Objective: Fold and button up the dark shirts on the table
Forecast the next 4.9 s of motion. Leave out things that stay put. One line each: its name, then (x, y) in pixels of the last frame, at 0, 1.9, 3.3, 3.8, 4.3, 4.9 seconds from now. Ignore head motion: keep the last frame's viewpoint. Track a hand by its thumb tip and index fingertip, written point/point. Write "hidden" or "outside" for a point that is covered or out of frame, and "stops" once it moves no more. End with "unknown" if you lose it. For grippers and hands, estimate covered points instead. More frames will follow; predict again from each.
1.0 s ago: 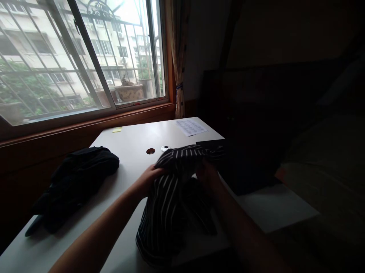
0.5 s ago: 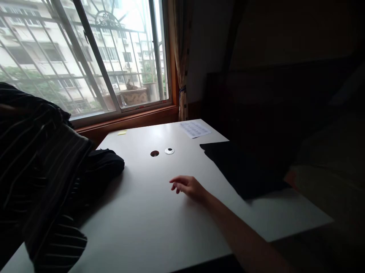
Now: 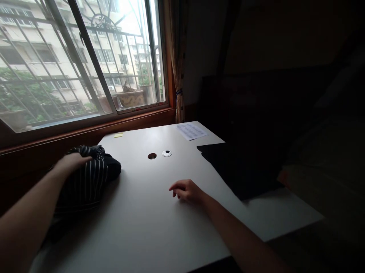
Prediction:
dark shirt with white stripes: (84, 180) (76, 190) stops
plain black collared shirt: (240, 168) (244, 163) (183, 203) (169, 212) (165, 212) (180, 194)
left hand: (100, 158)/(85, 165) (140, 195)/(144, 191) (144, 197)/(148, 193) (135, 191)/(141, 189) (143, 197)/(147, 190) (148, 208)/(150, 211)
right hand: (176, 192)/(170, 191) (211, 166)/(215, 161) (195, 162)/(194, 159) (210, 160)/(208, 163) (190, 193)/(183, 178) (206, 166)/(203, 161)

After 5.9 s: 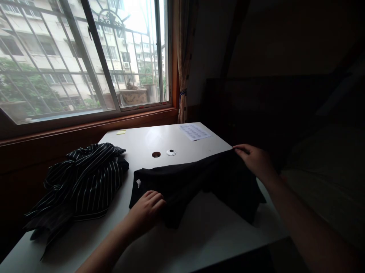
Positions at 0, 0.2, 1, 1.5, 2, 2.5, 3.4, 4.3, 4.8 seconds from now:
plain black collared shirt: (197, 180) (197, 180) (192, 192) (190, 208) (188, 209) stops
left hand: (160, 209)/(164, 209) (134, 190)/(140, 189) (162, 208)/(168, 201) (154, 226)/(151, 229) (157, 179)/(160, 175) (158, 183)/(157, 181) (162, 183)/(161, 185) (162, 180)/(160, 181) (163, 186)/(164, 175)
right hand: (237, 150)/(233, 147) (245, 156)/(243, 157) (191, 188)/(186, 179) (205, 205)/(203, 202) (168, 180)/(164, 176) (166, 183)/(165, 181) (164, 181)/(163, 180) (165, 182)/(161, 177) (167, 180)/(166, 179)

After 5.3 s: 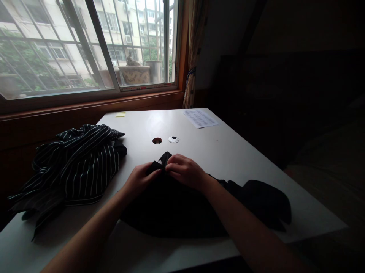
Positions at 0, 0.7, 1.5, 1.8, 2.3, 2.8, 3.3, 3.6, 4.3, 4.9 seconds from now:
left hand: (161, 171)/(158, 175) (162, 173)/(160, 175) (162, 169)/(159, 172) (160, 168)/(160, 167) (160, 167)/(158, 164) (160, 166)/(157, 165) (161, 166)/(158, 165) (160, 166)/(157, 165) (159, 179)/(161, 183) (159, 173)/(160, 161)
right hand: (170, 171)/(167, 172) (173, 172)/(169, 172) (171, 169)/(169, 172) (175, 170)/(168, 171) (169, 170)/(169, 162) (172, 162)/(174, 164) (173, 164)/(173, 164) (169, 164)/(171, 165) (172, 170)/(169, 167) (175, 176)/(167, 178)

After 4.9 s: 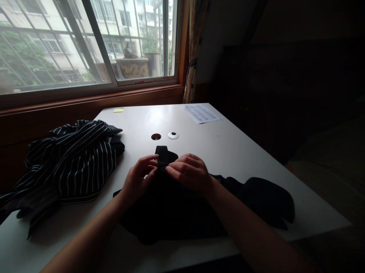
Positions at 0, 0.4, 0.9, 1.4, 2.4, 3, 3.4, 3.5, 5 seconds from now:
left hand: (156, 170)/(157, 159) (155, 171)/(159, 165) (160, 174)/(162, 166) (160, 172)/(163, 167) (158, 174)/(161, 171) (161, 171)/(159, 170) (160, 167)/(160, 165) (160, 168)/(160, 166) (162, 172)/(158, 172)
right hand: (173, 173)/(164, 176) (167, 174)/(165, 166) (174, 161)/(171, 161) (173, 161)/(171, 161) (167, 174)/(166, 171) (170, 169)/(166, 171) (168, 167)/(166, 166) (168, 167)/(166, 166) (165, 169)/(163, 166)

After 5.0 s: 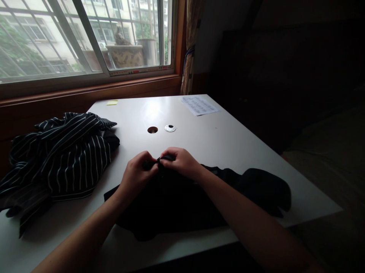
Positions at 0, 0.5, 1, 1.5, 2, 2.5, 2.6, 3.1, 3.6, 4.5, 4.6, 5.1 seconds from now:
left hand: (159, 165)/(154, 166) (158, 165)/(155, 165) (155, 163)/(157, 161) (156, 167)/(156, 165) (154, 161)/(152, 162) (150, 154)/(149, 154) (150, 153)/(149, 153) (148, 150)/(145, 150) (156, 167)/(160, 158) (155, 162)/(156, 162) (155, 162)/(156, 162) (162, 162)/(152, 154)
right hand: (162, 162)/(160, 160) (161, 165)/(159, 164) (164, 158)/(161, 157) (163, 160)/(160, 158) (166, 152)/(166, 151) (155, 182)/(162, 166) (155, 183)/(161, 166) (163, 165)/(161, 159) (164, 156)/(163, 156) (161, 164)/(161, 166) (162, 165)/(161, 165) (162, 160)/(163, 162)

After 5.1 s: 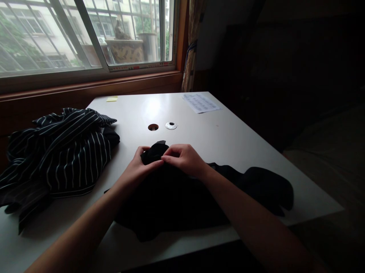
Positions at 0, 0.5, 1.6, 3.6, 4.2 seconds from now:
left hand: (163, 160)/(153, 151) (158, 163)/(153, 151) (157, 160)/(153, 148) (154, 159)/(155, 164) (161, 164)/(158, 168)
right hand: (164, 158)/(164, 159) (166, 159)/(165, 159) (171, 152)/(173, 153) (163, 160)/(162, 158) (166, 160)/(164, 159)

